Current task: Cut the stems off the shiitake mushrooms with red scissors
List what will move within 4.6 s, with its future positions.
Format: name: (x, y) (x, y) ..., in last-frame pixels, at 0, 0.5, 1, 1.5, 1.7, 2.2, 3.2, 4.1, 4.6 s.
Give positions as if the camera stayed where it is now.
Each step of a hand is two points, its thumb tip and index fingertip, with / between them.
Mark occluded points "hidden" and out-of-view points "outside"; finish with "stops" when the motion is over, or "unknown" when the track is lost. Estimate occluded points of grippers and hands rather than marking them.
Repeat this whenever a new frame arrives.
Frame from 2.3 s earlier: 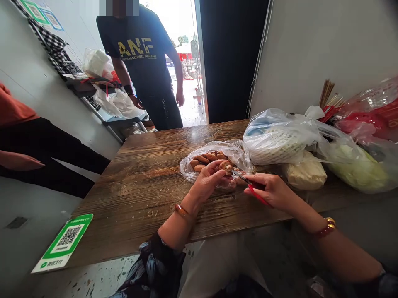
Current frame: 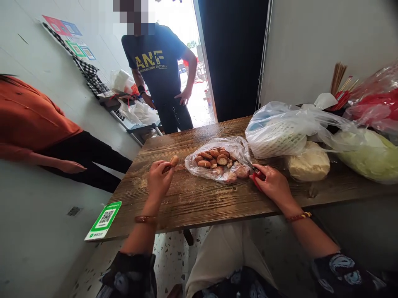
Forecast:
shiitake mushroom with broad pale underside: (173, 161) (177, 168) stops
shiitake mushroom with pale underside: hidden hidden hidden (215, 157) (184, 154) (169, 168) hidden (164, 176) (164, 176)
small shiitake mushroom: hidden hidden hidden hidden hidden hidden (176, 157) (169, 166) (169, 166)
left hand: (176, 168)/(175, 166) (183, 166)/(183, 163) (205, 156)/(207, 157) (212, 155)/(213, 153) (180, 153)/(182, 151) (168, 164)/(170, 163) (173, 156)/(173, 155) (215, 176)/(217, 166) (229, 203)/(225, 208)

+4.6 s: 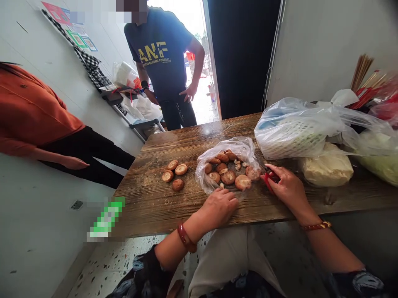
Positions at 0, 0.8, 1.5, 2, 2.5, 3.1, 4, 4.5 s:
red-handled scissors: (267, 173) (266, 171) (268, 172) (267, 172) (266, 171) (272, 168) (274, 159) (264, 176)
large brown shiitake mushroom: hidden hidden hidden hidden hidden hidden (237, 160) (240, 168)
left hand: (237, 206)/(233, 212) (227, 171)/(227, 172) (253, 189)/(250, 178) (253, 170)/(248, 171) (251, 168)/(249, 165) (247, 167)/(250, 163) (233, 157)/(236, 153) (238, 162)/(241, 159)
right hand: (265, 176)/(265, 166) (263, 175)/(265, 165) (265, 174)/(265, 164) (264, 175)/(265, 164) (265, 174)/(264, 164) (264, 169)/(269, 160) (272, 164)/(273, 154) (265, 182)/(259, 170)

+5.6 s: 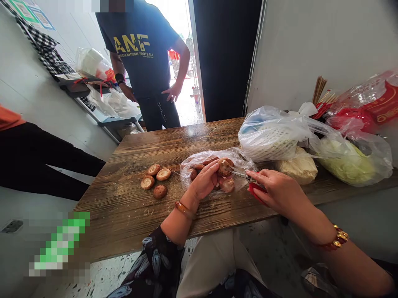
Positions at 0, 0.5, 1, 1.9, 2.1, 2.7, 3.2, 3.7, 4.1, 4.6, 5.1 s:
left hand: (222, 163)/(229, 160) (222, 163)/(231, 163) (224, 165)/(231, 165) (225, 171)/(226, 157) (226, 172)/(226, 156) (228, 173)/(226, 158) (228, 173)/(224, 157) (226, 170)/(223, 155) (220, 163)/(227, 162) (227, 173)/(230, 161) (225, 170)/(230, 161)

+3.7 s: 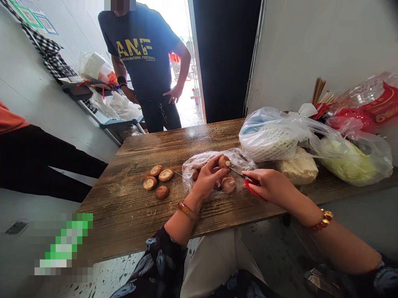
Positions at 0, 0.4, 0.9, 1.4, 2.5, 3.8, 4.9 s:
red-handled scissors: (247, 180) (256, 175) (255, 176) (255, 176) (257, 178) (251, 170) (256, 178)
mushroom stem: (228, 163) (231, 167) (233, 166) (233, 168) (230, 165) (241, 147) (241, 177)
left hand: (228, 170)/(225, 156) (222, 163)/(229, 162) (229, 173)/(232, 161) (227, 170)/(232, 161) (223, 167)/(228, 161) (219, 164)/(225, 158) (226, 169)/(225, 157)
right hand: (248, 183)/(242, 174) (259, 180)/(251, 170) (257, 181)/(250, 172) (256, 181)/(250, 173) (256, 184)/(249, 174) (245, 175)/(247, 164) (257, 180)/(252, 169)

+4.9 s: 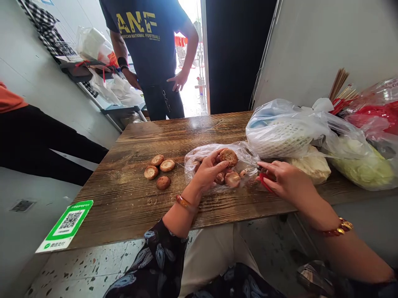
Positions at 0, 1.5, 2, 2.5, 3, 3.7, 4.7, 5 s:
large brown shiitake mushroom: (228, 157) (232, 159) (233, 160) (229, 157) (218, 157) (179, 153) (178, 156) (178, 156)
tan shiitake mushroom: (232, 179) (232, 179) (232, 179) (232, 179) (232, 179) (232, 179) (236, 177) (224, 164)
left hand: (232, 163)/(231, 150) (235, 166)/(235, 152) (236, 167)/(235, 152) (231, 164)/(228, 149) (220, 158)/(220, 148) (180, 151)/(182, 147) (239, 183)/(237, 177) (231, 164)/(229, 155)
right hand: (262, 176)/(258, 164) (258, 174)/(252, 165) (258, 175)/(252, 165) (255, 177)/(253, 165) stops

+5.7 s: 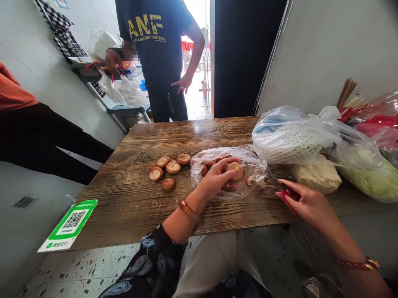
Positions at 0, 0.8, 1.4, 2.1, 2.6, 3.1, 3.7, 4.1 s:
red-handled scissors: (282, 188) (262, 186) (260, 186) (269, 182) (271, 182) (272, 188) (273, 210) (278, 220)
tan shiitake mushroom: (235, 171) (238, 166) (238, 166) (239, 166) (241, 171) (246, 176) (241, 183) (246, 197)
left hand: (241, 172)/(241, 162) (242, 175)/(240, 156) (244, 179)/(241, 155) (242, 174)/(241, 159) (243, 177)/(245, 162) (247, 182)/(250, 168) (255, 201)/(245, 170) (250, 208)/(246, 183)
right hand: (278, 193)/(278, 182) (261, 193)/(258, 179) (260, 192)/(255, 179) (270, 191)/(267, 175) (272, 188)/(269, 173) (273, 192)/(269, 185) (268, 221)/(261, 206) (276, 231)/(267, 213)

